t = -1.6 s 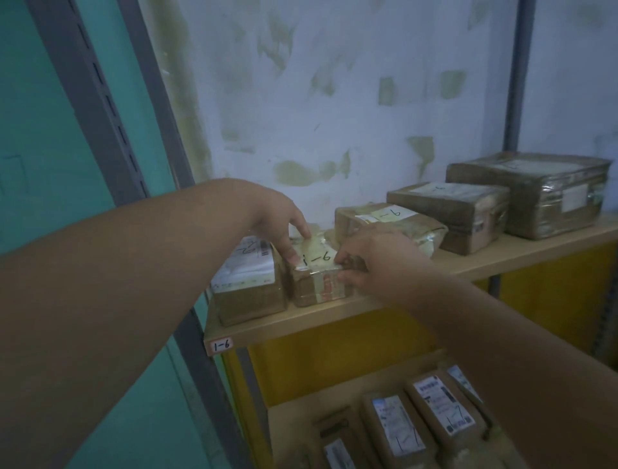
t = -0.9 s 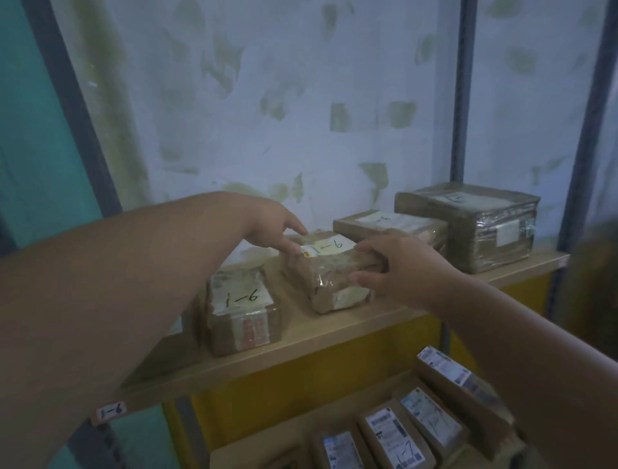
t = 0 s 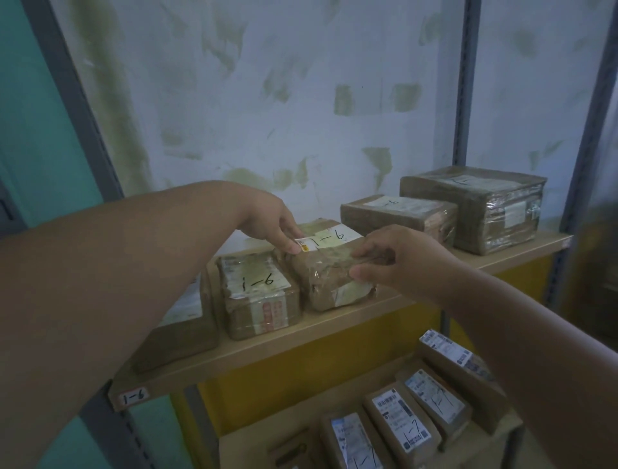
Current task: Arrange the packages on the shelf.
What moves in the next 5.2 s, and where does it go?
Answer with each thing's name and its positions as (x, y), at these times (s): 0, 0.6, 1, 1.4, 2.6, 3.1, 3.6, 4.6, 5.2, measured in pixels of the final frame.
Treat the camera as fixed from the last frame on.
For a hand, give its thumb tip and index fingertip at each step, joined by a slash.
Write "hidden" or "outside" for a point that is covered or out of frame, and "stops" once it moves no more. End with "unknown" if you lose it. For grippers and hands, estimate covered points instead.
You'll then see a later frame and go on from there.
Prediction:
crumpled taped brown parcel: (330, 263) (329, 280) stops
medium brown box with white label: (401, 217) (404, 227) (412, 226) (413, 236) stops
large taped brown box: (478, 206) (478, 206) (478, 206) (478, 206) (478, 206) (529, 193) (502, 204) (447, 211) (447, 211)
left hand: (301, 253)/(302, 240) (358, 217)/(361, 201) (371, 221)/(365, 202) (365, 227)/(367, 206) (432, 182)/(432, 159) (428, 196)/(423, 177) (428, 200)/(422, 179) (496, 222)/(491, 185) (545, 350)/(514, 317)
right hand: (348, 271)/(350, 255) (440, 215)/(437, 199) (437, 228)/(429, 204) (435, 234)/(440, 218) (522, 194)/(516, 167) (509, 197)/(506, 184) (506, 197)/(502, 183) (547, 195)/(534, 168) (578, 270)/(560, 251)

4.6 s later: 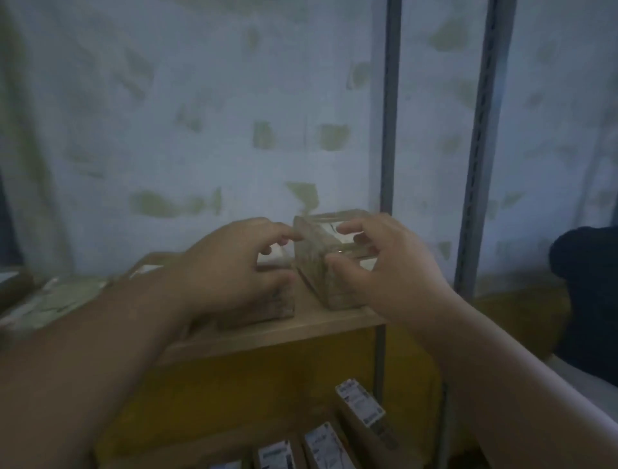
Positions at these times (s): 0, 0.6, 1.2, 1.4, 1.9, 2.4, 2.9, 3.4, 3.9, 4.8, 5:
tall narrow box with blue print: (372, 418) (372, 418) (372, 418) (375, 421) (378, 429) stops
small box with orange stripe: (328, 448) (328, 448) (328, 448) (328, 448) (328, 448) (328, 448) (328, 448) (331, 455) (331, 461) stops
left hand: (296, 275)/(306, 235) (364, 427)/(349, 382) outside/(373, 453) outside/(372, 446) (396, 466)/(371, 443) (395, 466)/(367, 442) outside/(363, 449) outside outside outside outside
right hand: (327, 254)/(335, 224) (373, 341)/(368, 316) (384, 423)/(385, 415) (374, 417)/(372, 399) (362, 426)/(364, 394) (365, 425)/(369, 396) (368, 424)/(363, 396) (339, 442)/(330, 420) (339, 455)/(328, 428) (373, 428)/(365, 396) (374, 429)/(365, 397)

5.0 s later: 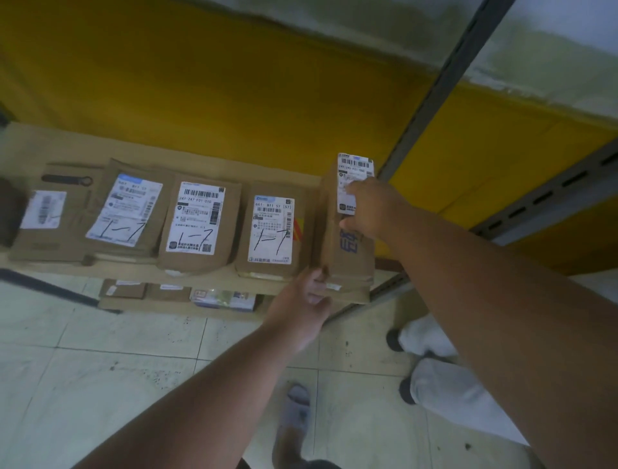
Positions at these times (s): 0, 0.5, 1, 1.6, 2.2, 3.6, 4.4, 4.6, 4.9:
tall narrow box with blue print: (350, 224) (342, 212) (342, 212) (342, 212) (342, 212) (342, 212) hidden hidden hidden
small box with orange stripe: (273, 232) (272, 233) (275, 237) (275, 254) (275, 254) (275, 254) hidden hidden hidden
brown box with black-and-white label: (198, 222) (198, 222) (198, 222) (196, 220) (195, 221) (187, 242) (187, 242) (187, 242) hidden
brown box with blue-topped label: (126, 212) (126, 212) (126, 212) (126, 212) (126, 212) (107, 217) (91, 230) stops
flat box with black zipper print: (53, 213) (53, 213) (53, 213) (53, 213) (53, 213) (53, 213) (60, 208) (52, 209) (54, 225)
left hand: (330, 296)/(318, 263) (257, 282)/(240, 254) (259, 289)/(242, 255) (174, 271)/(154, 249) (158, 276)/(144, 256) (45, 254)/(34, 245) (29, 257)/(21, 240) outside outside
right hand: (338, 225)/(349, 186) (287, 232)/(288, 189) (288, 237)/(287, 191) (219, 218)/(212, 175) (201, 219)/(195, 174) (114, 208)/(110, 170) (72, 189)/(80, 167) (38, 194)/(46, 174) outside

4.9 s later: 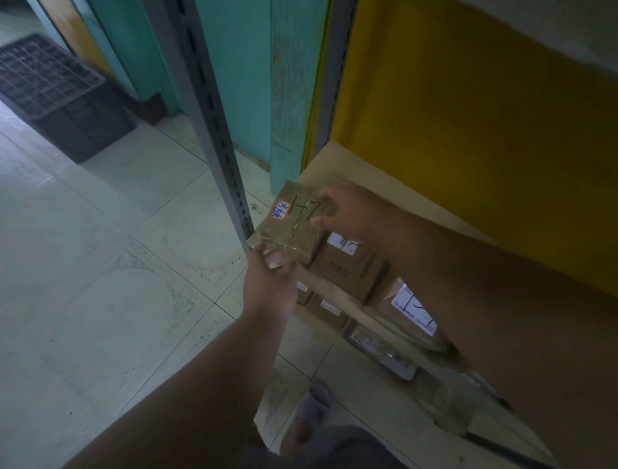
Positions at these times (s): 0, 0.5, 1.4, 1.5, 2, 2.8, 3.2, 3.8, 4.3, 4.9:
flat box with black zipper print: (350, 259) (350, 259) (351, 246) (351, 245) (351, 246) (349, 267) hidden hidden hidden hidden
flat brown box with small sticker: (297, 287) (297, 287) (297, 287) (297, 287) (297, 287) (297, 287) (297, 287) (303, 276) (306, 278) (309, 262)
left hand: (289, 254)/(266, 237) (289, 250)/(275, 227) (314, 284)/(324, 279) (313, 285)/(322, 281) (313, 298)/(307, 270) (261, 338)/(263, 318) (283, 313)/(282, 298) (279, 300)/(283, 283) (283, 302)/(289, 284) (326, 293)/(333, 279)
right hand: (313, 220)/(319, 193) (318, 217)/(323, 194) (369, 229)/(375, 206) (370, 230)/(375, 206) (375, 242)/(385, 208) (272, 327)/(286, 312) (302, 301)/(310, 289) (305, 274)/(316, 255) (310, 278)/(320, 265) (326, 324)/(338, 321)

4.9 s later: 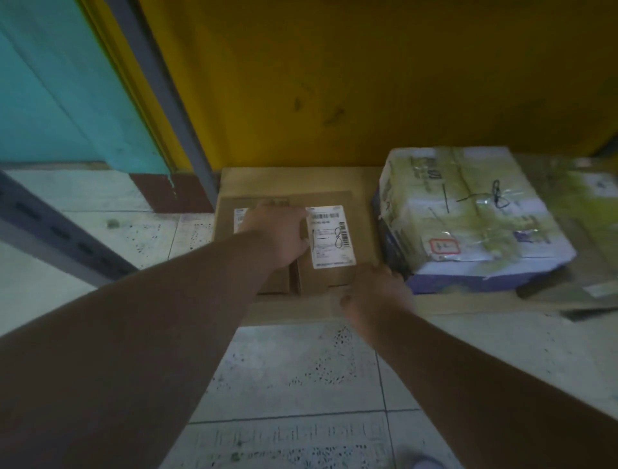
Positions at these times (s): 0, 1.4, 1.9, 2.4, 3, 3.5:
flat brown box with white label: (333, 244) (347, 257) (347, 257) (347, 257) hidden hidden
white and purple box with yellow tape: (468, 215) (468, 215) (458, 218) (451, 217) (449, 254) (449, 254)
brown box with yellow tape: (575, 222) (575, 222) (575, 222) (575, 222) (608, 228) (567, 217)
left hand: (310, 236)/(304, 209) (357, 247)/(355, 216) (425, 224)/(414, 188) (426, 225)/(416, 191) (604, 222)/(590, 196) (563, 243)/(532, 208)
right hand: (350, 289)/(363, 271) (430, 312)/(429, 278) (526, 271)/(533, 240) (535, 259)/(532, 236) outside outside

